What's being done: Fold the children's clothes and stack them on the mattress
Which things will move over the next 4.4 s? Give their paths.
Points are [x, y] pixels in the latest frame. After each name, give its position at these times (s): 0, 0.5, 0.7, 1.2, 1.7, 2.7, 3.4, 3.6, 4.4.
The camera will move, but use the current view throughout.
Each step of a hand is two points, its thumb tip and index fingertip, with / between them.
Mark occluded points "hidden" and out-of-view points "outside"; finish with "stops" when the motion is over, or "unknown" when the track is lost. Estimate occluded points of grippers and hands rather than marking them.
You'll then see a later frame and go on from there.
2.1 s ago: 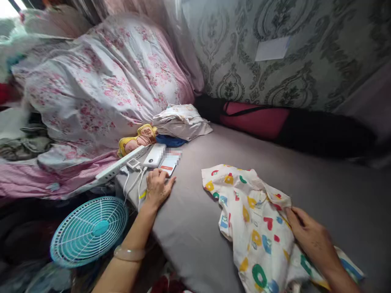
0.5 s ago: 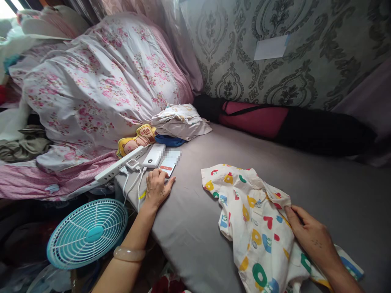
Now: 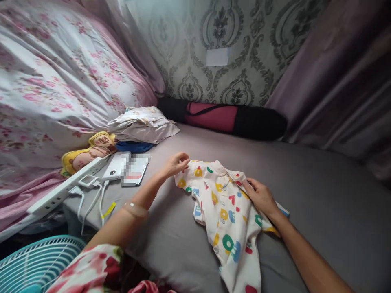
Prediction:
white child's shirt with colorful letters: [227, 213] [230, 214] [232, 213] [264, 121] [265, 129] [258, 138] [252, 148] [262, 151] [264, 130]
left hand: [190, 161]/[189, 162] [217, 163]/[214, 165] [212, 161]/[211, 162] [227, 48]/[230, 53] [228, 67]/[227, 67] [249, 66]/[240, 72] [248, 80]/[245, 82] [246, 85]/[241, 85] [239, 67]/[239, 70]
right hand: [243, 182]/[240, 180] [252, 177]/[247, 175] [259, 172]/[255, 173] [336, 77]/[335, 75] [367, 65]/[346, 70] [359, 83]/[337, 93] [352, 93]/[329, 98] [344, 90]/[334, 98] [352, 62]/[335, 75]

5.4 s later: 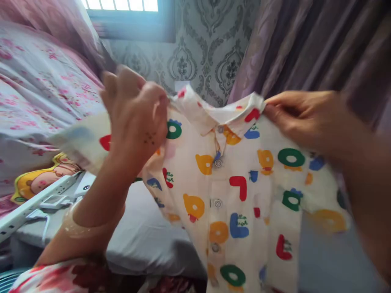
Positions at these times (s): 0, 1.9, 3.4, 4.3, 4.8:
white child's shirt with colorful letters: [229, 203] [201, 189] stops
left hand: [167, 107]/[169, 107] [198, 150]/[194, 152] [174, 148]/[171, 149] [188, 152]/[186, 152] [188, 151]/[188, 150]
right hand: [274, 117]/[264, 116] [214, 154]/[215, 157] [236, 159]/[235, 160] [216, 155]/[216, 155] [216, 157]/[215, 153]

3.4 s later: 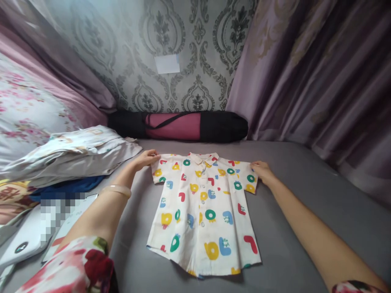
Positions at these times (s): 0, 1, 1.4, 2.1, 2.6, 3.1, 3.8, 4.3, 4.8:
white child's shirt with colorful letters: [203, 205] [203, 206] [202, 206] [202, 205] [201, 209] [200, 216] [201, 213] [202, 207] [202, 208]
left hand: [162, 157]/[159, 158] [183, 158]/[181, 158] [182, 159]/[182, 156] [166, 179]/[165, 172] [156, 219]/[149, 226] [153, 223]/[145, 229] [164, 196]/[155, 200] [165, 182]/[163, 175] [162, 186]/[167, 184]
right hand: [248, 165]/[247, 165] [220, 159]/[220, 159] [221, 163]/[219, 157] [252, 186]/[251, 176] [248, 232]/[256, 242] [253, 235]/[256, 241] [248, 200]/[244, 201] [250, 191]/[245, 186] [254, 189]/[246, 188]

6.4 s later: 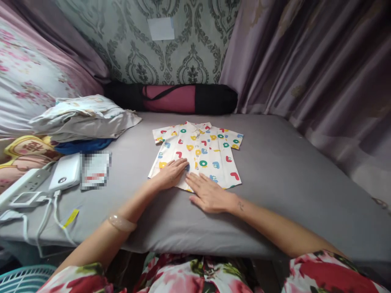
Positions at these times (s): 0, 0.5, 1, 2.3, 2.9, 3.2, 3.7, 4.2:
left hand: [183, 170]/[189, 165] [187, 154]/[184, 146] unknown
right hand: [190, 199]/[185, 181] [211, 142]/[212, 136] [210, 176]/[205, 164] [199, 129]/[205, 125] [195, 135]/[200, 129] [199, 139]/[203, 133] [216, 172]/[214, 160] [223, 182]/[217, 173]

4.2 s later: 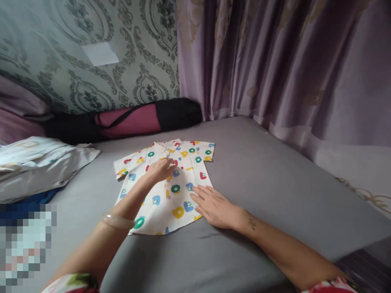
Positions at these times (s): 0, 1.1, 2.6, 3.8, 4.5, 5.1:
white child's shirt with colorful letters: [166, 183] [164, 181] [161, 187] [158, 186] stops
left hand: [174, 166]/[174, 165] [210, 149]/[211, 148] [170, 157]/[171, 151] [151, 217]/[150, 198] [142, 209]/[138, 195] [142, 210]/[140, 195]
right hand: [197, 208]/[190, 197] [213, 188]/[213, 191] [190, 208]/[187, 192] [173, 189]/[175, 174] [166, 161]/[168, 156] [159, 152]/[160, 147]

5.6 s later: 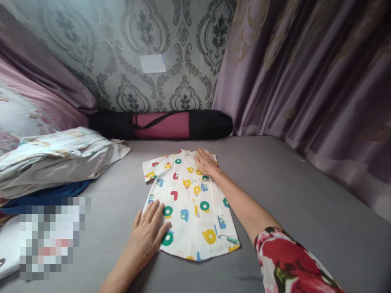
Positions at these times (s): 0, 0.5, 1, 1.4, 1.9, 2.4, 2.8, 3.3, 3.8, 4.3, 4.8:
white child's shirt with colorful letters: [191, 201] [191, 201] [191, 201] [191, 201] [191, 201] [184, 205] [183, 202] [181, 207] [193, 204] [197, 204] [196, 203]
left hand: [166, 223]/[164, 205] [166, 222]/[164, 205] [170, 223]/[168, 202] [171, 222]/[169, 202] [171, 221]/[168, 203] [152, 211]/[151, 204] [148, 214]/[146, 211] [147, 214]/[147, 218] [165, 221]/[168, 218] [166, 222]/[172, 214] [175, 233]/[180, 211]
right hand: [194, 158]/[195, 152] [200, 158]/[205, 152] [179, 161]/[180, 154] [177, 159]/[179, 152] [165, 165]/[168, 157] [151, 163]/[153, 164] [142, 176]/[145, 168] [160, 155]/[158, 156] [185, 154]/[183, 148] [201, 159]/[201, 153] [174, 165]/[174, 157]

